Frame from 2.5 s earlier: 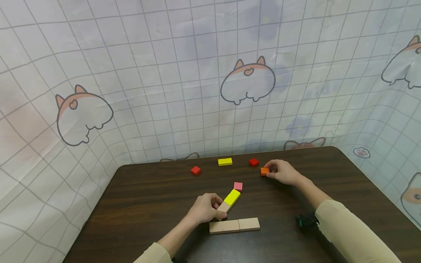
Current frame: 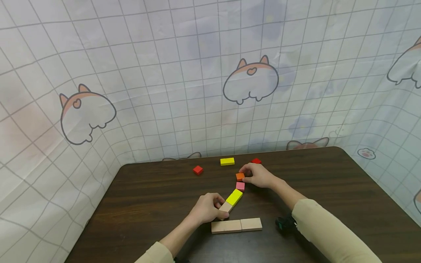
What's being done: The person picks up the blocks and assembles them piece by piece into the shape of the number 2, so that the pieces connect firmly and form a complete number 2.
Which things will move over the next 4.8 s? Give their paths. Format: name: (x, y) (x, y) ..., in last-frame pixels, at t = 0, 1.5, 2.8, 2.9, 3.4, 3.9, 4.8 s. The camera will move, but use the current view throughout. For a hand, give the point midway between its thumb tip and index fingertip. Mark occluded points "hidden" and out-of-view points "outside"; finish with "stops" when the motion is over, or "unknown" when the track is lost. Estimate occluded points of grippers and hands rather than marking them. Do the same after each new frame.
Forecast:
red square block: (256, 161) (256, 161) (256, 161) (255, 162) (254, 164) (252, 167) (251, 170)
right hand: (239, 174) (240, 174) (257, 158) (256, 157) (254, 160) (252, 163) (249, 168)

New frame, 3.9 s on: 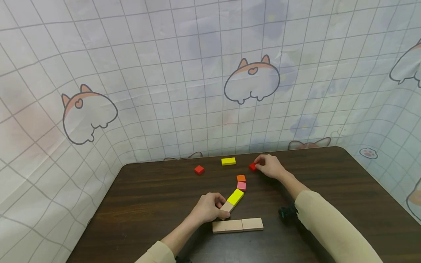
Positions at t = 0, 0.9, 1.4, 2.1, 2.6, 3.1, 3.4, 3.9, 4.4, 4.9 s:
red square block: (253, 167) (252, 170) (249, 169) (241, 169) (238, 171) stops
right hand: (253, 163) (250, 167) (248, 167) (240, 167) stops

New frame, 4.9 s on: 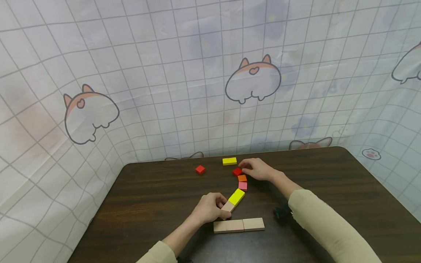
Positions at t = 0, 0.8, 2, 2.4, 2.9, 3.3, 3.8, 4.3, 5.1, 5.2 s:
left hand: (228, 206) (228, 206) (228, 206) (228, 201) (222, 184) (220, 171) (223, 164) (223, 164) (221, 168) (221, 168)
right hand: (239, 167) (242, 174) (242, 180) stops

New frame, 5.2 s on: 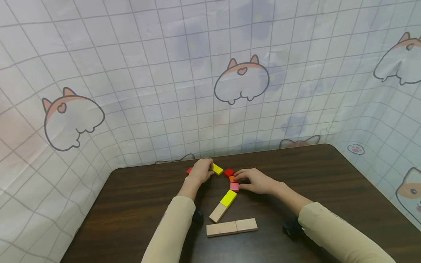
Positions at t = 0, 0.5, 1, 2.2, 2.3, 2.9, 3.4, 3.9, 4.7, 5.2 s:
left hand: (213, 169) (216, 167) (215, 165) (215, 171) (215, 170) (216, 169) (202, 167) (192, 168) (192, 171) (197, 172)

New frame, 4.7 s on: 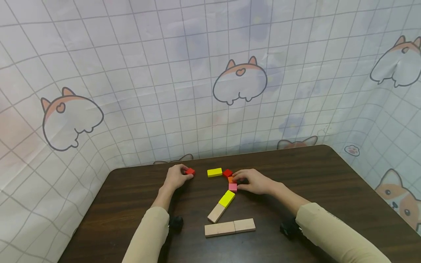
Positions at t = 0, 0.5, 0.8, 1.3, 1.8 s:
red square block: (190, 172) (194, 172) (197, 175) (200, 175) hidden
left hand: (191, 171) (195, 172) (198, 174) (201, 174) unknown

